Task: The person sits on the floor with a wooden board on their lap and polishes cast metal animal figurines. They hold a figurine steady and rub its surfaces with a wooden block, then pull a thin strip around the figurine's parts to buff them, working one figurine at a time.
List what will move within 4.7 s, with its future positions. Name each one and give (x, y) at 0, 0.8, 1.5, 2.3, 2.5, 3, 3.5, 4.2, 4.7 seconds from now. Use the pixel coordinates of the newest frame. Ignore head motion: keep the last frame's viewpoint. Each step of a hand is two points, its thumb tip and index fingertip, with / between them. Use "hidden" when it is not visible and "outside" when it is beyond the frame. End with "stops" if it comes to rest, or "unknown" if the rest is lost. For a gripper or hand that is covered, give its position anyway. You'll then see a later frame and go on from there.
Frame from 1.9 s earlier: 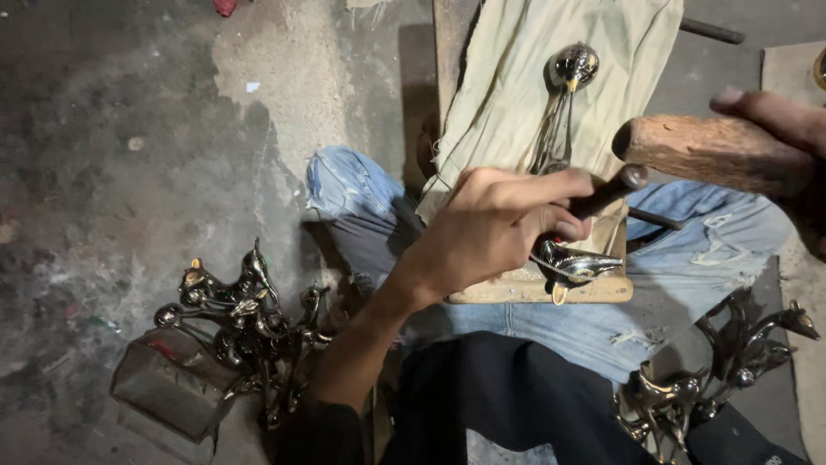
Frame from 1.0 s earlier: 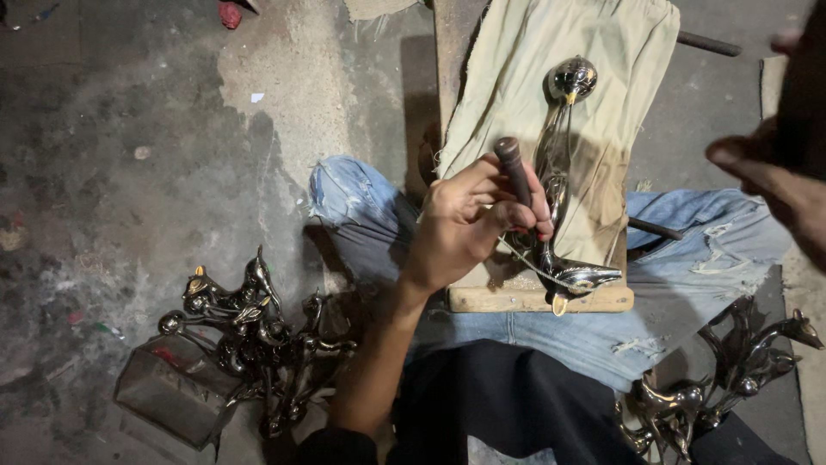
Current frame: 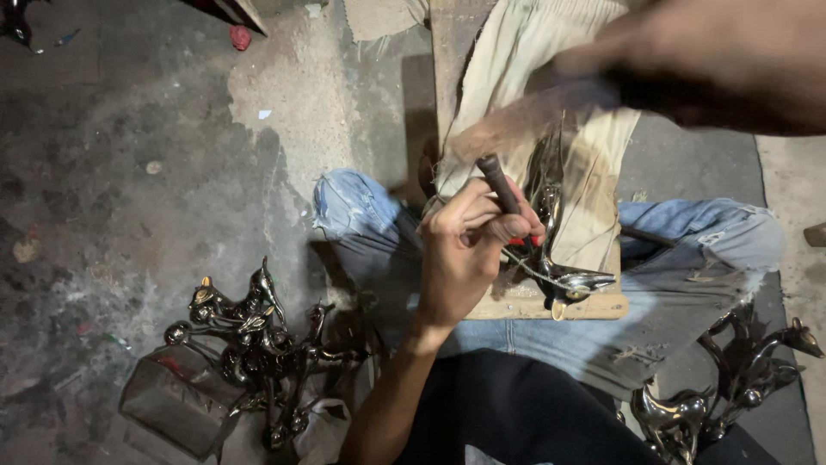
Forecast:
wooden block mallet: (568, 110) (548, 60) (585, 68) (648, 177) (764, 151) (568, 245) (633, 128) (611, 99) (676, 95)
dark metal chisel: (506, 200) (493, 198) (528, 212) (509, 195) (503, 130) (494, 124) (534, 126) (549, 133) (564, 135)
left hand: (531, 216)/(523, 209) (511, 209)/(506, 194) (544, 230)/(541, 220) (518, 203)/(523, 196) (530, 163)/(519, 136) (514, 158)/(502, 128) (540, 158)/(536, 122) (549, 159)/(549, 112) (556, 164)/(565, 123)
right hand: (624, 100)/(559, 62) (636, 89)/(543, 27) (607, 122)/(574, 38) (694, 210)/(646, 118) (714, 206)/(738, 148) (553, 285)/(557, 246) (622, 179)/(632, 124) (631, 157)/(619, 84) (646, 143)/(669, 67)

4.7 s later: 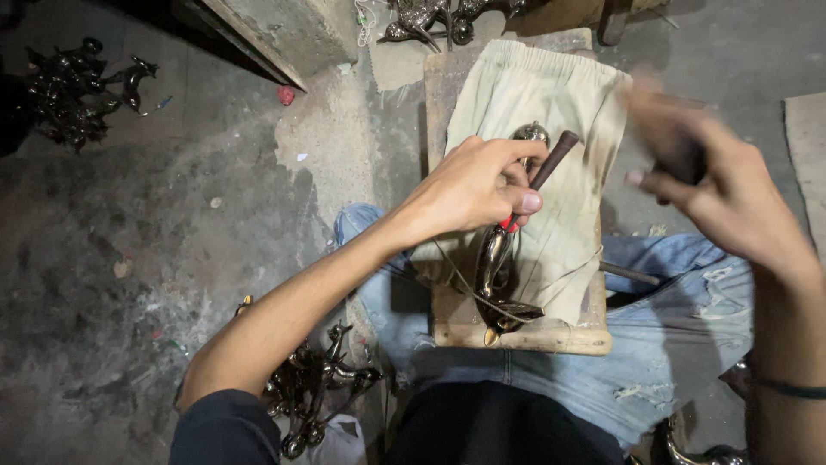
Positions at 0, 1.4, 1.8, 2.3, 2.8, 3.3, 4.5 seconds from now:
wooden block mallet: (665, 132) (752, 253) (795, 230) (589, 104) (594, 23) (592, 97) (628, 131)
dark metal chisel: (543, 174) (542, 133) (522, 167) (529, 169) (513, 172) (515, 180) (547, 172)
left hand: (535, 201)/(547, 163) (561, 163)/(559, 139) (532, 194)/(532, 176) (531, 192)/(531, 179) (519, 193)/(522, 169) (520, 200)/(510, 178) (536, 201)/(541, 170)
right hand: (638, 178)/(656, 105) (675, 270)/(703, 253) (713, 236)/(721, 241) (620, 133)/(624, 111) (618, 94)/(612, 18) (656, 107)/(636, 51) (646, 164)/(664, 116)

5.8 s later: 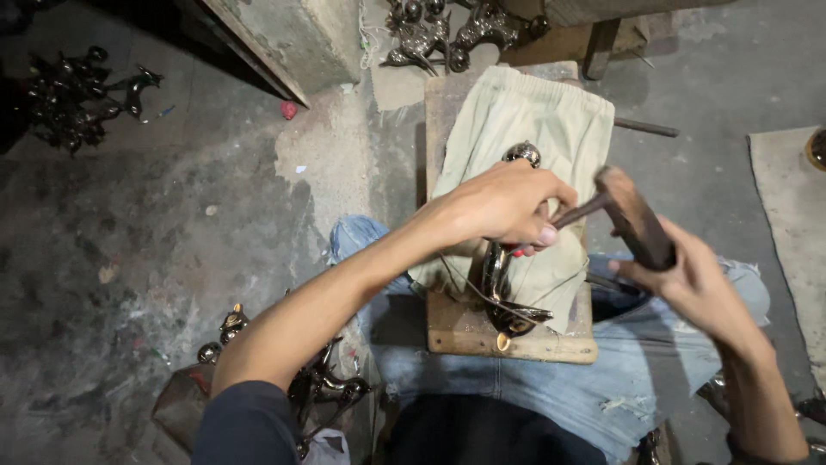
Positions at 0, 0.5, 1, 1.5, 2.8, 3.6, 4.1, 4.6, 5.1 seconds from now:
wooden block mallet: (635, 220) (664, 178) (645, 91) (601, 51) (591, 117) (649, 143) (707, 119) (666, 158) (631, 124)
dark metal chisel: (568, 218) (527, 184) (529, 185) (502, 185) (502, 201) (532, 201) (543, 203) (515, 180) (515, 197)
left hand: (544, 236)/(571, 208) (532, 214)/(530, 196) (525, 210)/(534, 185) (504, 207)/(510, 182) (503, 219)/(502, 197) (524, 223)/(531, 194) (533, 224)/(545, 185) (525, 213)/(536, 184) (503, 212)/(523, 196)
right hand: (622, 258)/(638, 226) (623, 227)/(633, 209) (612, 153)/(633, 121) (615, 123)/(607, 70) (619, 151)/(595, 73) (644, 177)/(663, 125) (652, 196)/(669, 163) (624, 218)/(645, 185) (633, 172)/(649, 133)

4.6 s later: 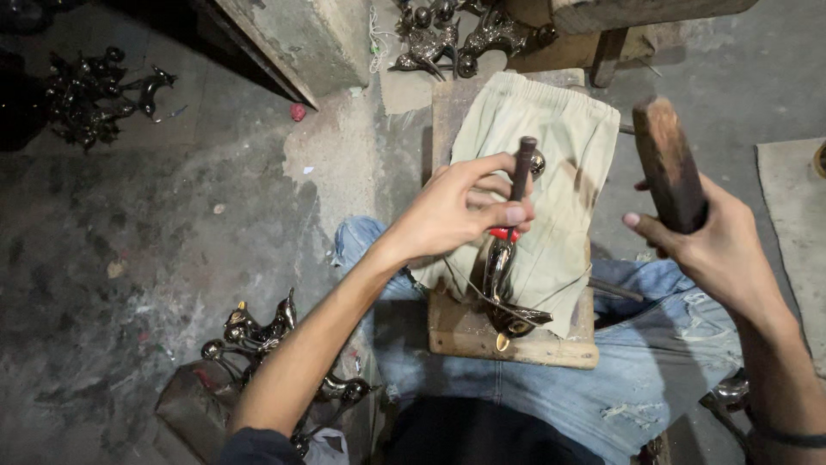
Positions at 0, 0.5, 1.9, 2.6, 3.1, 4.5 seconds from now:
wooden block mallet: (670, 165) (635, 132) (512, 49) (537, 93) (530, 217) (630, 158)
dark metal chisel: (519, 185) (519, 201) (485, 216) (492, 240) (474, 264) (526, 219)
left hand: (528, 217)/(539, 189) (507, 216)/(526, 201) (491, 226)/(492, 219) (492, 247)/(493, 244) (498, 266)/(502, 273) (521, 236)/(523, 205)
right hand: (628, 224)/(649, 192) (637, 179)/(654, 141) (572, 93)/(565, 8) (610, 146)/(550, 60) (597, 204)/(534, 165) (644, 187)/(648, 114)

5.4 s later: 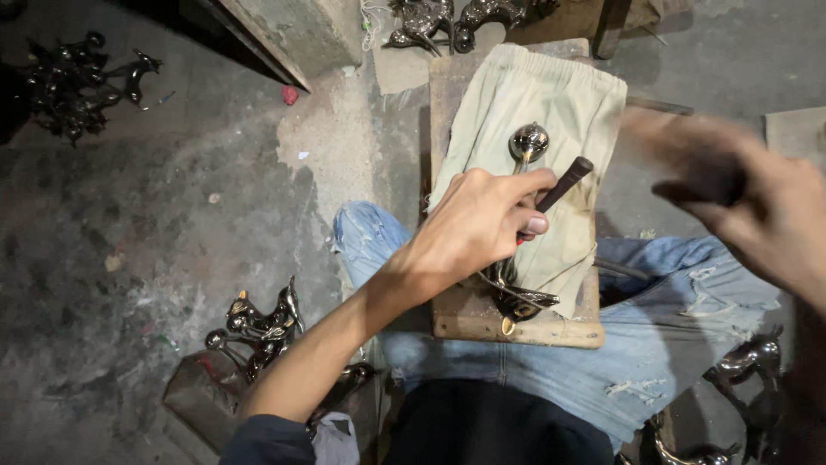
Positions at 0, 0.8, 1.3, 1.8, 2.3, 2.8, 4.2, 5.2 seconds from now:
wooden block mallet: (684, 155) (684, 195) (669, 142) (645, 92) (570, 117) (568, 117) (662, 193) (631, 206)
dark metal chisel: (552, 196) (551, 183) (515, 193) (518, 190) (495, 196) (496, 207) (465, 247) (528, 220)
left hand: (533, 214)/(553, 185) (546, 210)/(565, 179) (505, 204)/(521, 192) (507, 208)/(521, 184) (489, 214)/(498, 205) (492, 214)/(496, 204) (478, 241)/(483, 232) (515, 231)/(535, 204)
right hand: (661, 196)/(687, 131) (647, 244)/(681, 208) (642, 197)/(661, 154) (632, 149)/(609, 73) (654, 115)/(574, 65) (662, 138)/(601, 80) (702, 225)/(694, 129) (673, 229)/(686, 158)

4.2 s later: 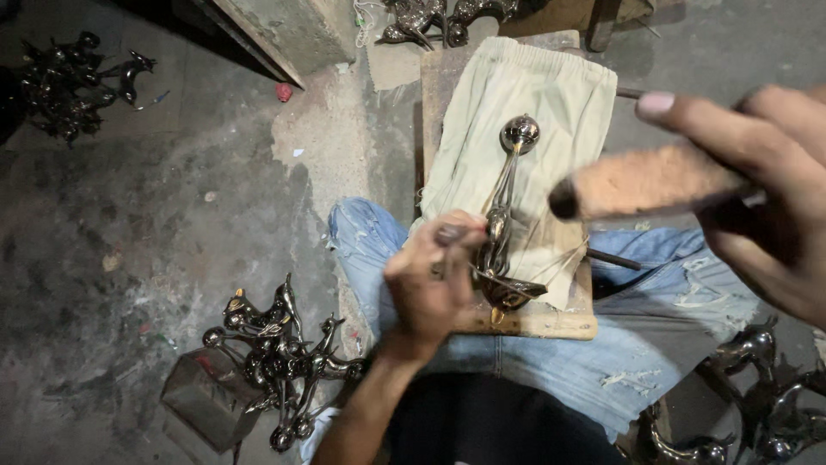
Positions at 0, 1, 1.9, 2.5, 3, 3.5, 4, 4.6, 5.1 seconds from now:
wooden block mallet: (652, 182) (623, 196) (707, 187) (654, 237) (771, 268) (581, 127) (538, 99) (549, 183) (535, 229)
dark metal chisel: (458, 239) (519, 211) (551, 215) (568, 218) (498, 201) (505, 198) (482, 214) (481, 235) hidden
left hand: (470, 233)/(475, 224) (507, 222)/(525, 195) (506, 214)/(554, 202) (537, 229)/(573, 201) (491, 214)/(505, 210) (498, 209)/(506, 198) (481, 218)/(493, 219) (472, 229)/(487, 231) (477, 259)/(482, 261)
right hand: (692, 213)/(683, 117) (665, 219)/(676, 147) (654, 216)/(695, 151) (635, 264)/(674, 199) (735, 242)/(774, 237) (654, 157)/(630, 96) (599, 125)/(568, 72) (648, 161)/(585, 116) (632, 202)/(556, 134)

